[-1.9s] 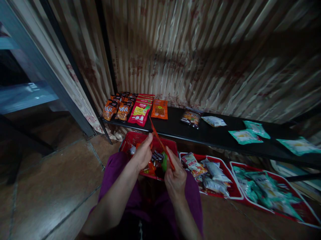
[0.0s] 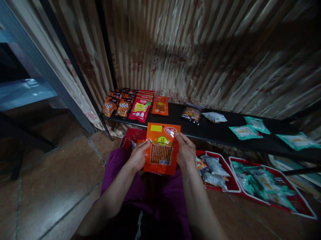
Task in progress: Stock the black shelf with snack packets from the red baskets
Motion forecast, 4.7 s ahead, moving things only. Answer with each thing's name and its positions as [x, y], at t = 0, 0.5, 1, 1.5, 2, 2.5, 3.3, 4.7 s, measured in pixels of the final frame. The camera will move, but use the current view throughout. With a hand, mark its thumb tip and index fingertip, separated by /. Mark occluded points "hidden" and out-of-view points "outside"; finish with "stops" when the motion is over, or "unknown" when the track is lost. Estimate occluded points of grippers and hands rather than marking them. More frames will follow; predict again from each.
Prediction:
orange snack stick packet: [162, 149] [160, 146] [161, 146] [159, 141] [157, 135] [159, 134] [158, 130] [168, 138]
left hand: [152, 142]/[152, 141] [150, 140]/[149, 140] [152, 142]/[151, 140] [151, 138]/[150, 137] [150, 133]/[150, 131] [151, 132]/[152, 131] [150, 129]/[151, 128] [158, 139]/[158, 138]
right hand: [175, 133]/[177, 132] [170, 140]/[170, 138] [172, 142]/[173, 141] [171, 145]/[171, 142] [165, 151]/[168, 148] [166, 151]/[169, 148] [170, 147]/[177, 138] [177, 146]/[176, 143]

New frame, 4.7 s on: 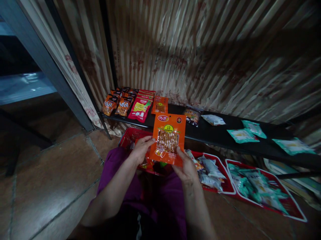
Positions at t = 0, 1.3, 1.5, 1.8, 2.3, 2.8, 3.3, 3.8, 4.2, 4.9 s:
orange snack stick packet: [168, 139] [168, 132] [168, 132] [166, 133] [166, 137] [160, 146] [165, 150] [164, 149] [167, 148] [162, 148]
left hand: [157, 139]/[157, 138] [163, 146]/[162, 132] [162, 147]/[162, 133] [159, 149]/[162, 135] [157, 141]/[158, 135] [154, 138]/[153, 137] [157, 140]/[156, 141] [156, 140]/[154, 139] [160, 140]/[159, 140] [157, 140]/[155, 141]

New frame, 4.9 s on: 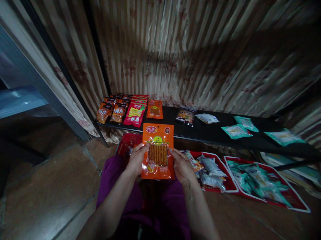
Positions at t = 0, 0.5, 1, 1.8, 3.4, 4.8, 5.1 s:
orange snack stick packet: [158, 152] [157, 152] [161, 155] [162, 156] [160, 148] [157, 137] [157, 138]
left hand: [152, 144]/[151, 145] [151, 144]/[150, 144] [155, 144]/[154, 145] [156, 145]/[154, 147] [149, 137]/[149, 140] [152, 146]/[153, 143] [152, 145]/[153, 142]
right hand: [169, 150]/[169, 149] [170, 148]/[170, 148] [173, 147]/[173, 148] [173, 146]/[176, 148] [170, 147]/[169, 146] [163, 146]/[162, 145] [162, 148]/[161, 146]

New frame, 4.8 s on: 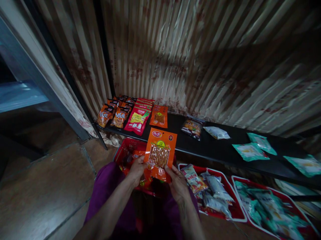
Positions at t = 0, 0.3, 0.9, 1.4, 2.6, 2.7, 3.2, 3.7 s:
orange snack stick packet: [160, 154] [159, 153] [162, 142] [163, 124] [160, 118] stops
left hand: [153, 164]/[154, 159] [153, 161]/[154, 156] [154, 147]/[153, 141] [156, 134]/[155, 126] [154, 127]/[154, 121] [155, 126]/[154, 122] [160, 127]/[160, 123] [163, 131]/[161, 124]
right hand: [166, 167]/[165, 163] [164, 166]/[163, 163] [165, 150]/[167, 150] [166, 132]/[168, 131] [164, 126]/[167, 123] [164, 127]/[165, 125] [165, 122]/[165, 119] [157, 117]/[158, 115]

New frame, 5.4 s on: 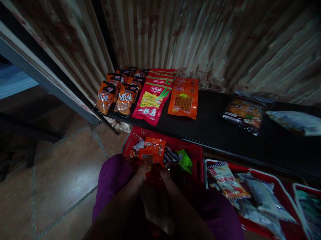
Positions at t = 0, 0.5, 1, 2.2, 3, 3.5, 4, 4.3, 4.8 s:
orange snack stick packet: hidden hidden [164, 158] outside [194, 197] [185, 208] [191, 220] [194, 231] [194, 237]

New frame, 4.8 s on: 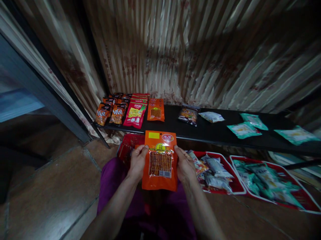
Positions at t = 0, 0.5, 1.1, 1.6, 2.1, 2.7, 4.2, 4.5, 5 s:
orange snack stick packet: [160, 161] [160, 158] [159, 154] [154, 144] [156, 143] [157, 144] [160, 143] [154, 135] [150, 148]
left hand: [150, 146]/[150, 150] [151, 145]/[151, 145] [148, 147]/[150, 146] [144, 138]/[143, 137] [149, 145]/[148, 137] [150, 148]/[149, 138] [151, 134]/[148, 130] [157, 139]/[157, 135] [144, 140]/[152, 142]
right hand: [174, 147]/[173, 147] [174, 144]/[174, 144] [173, 140]/[171, 139] [170, 156]/[168, 150] [171, 156]/[171, 150] [170, 153]/[172, 145] [173, 151]/[174, 145] [163, 155]/[159, 146] [157, 160]/[155, 150]

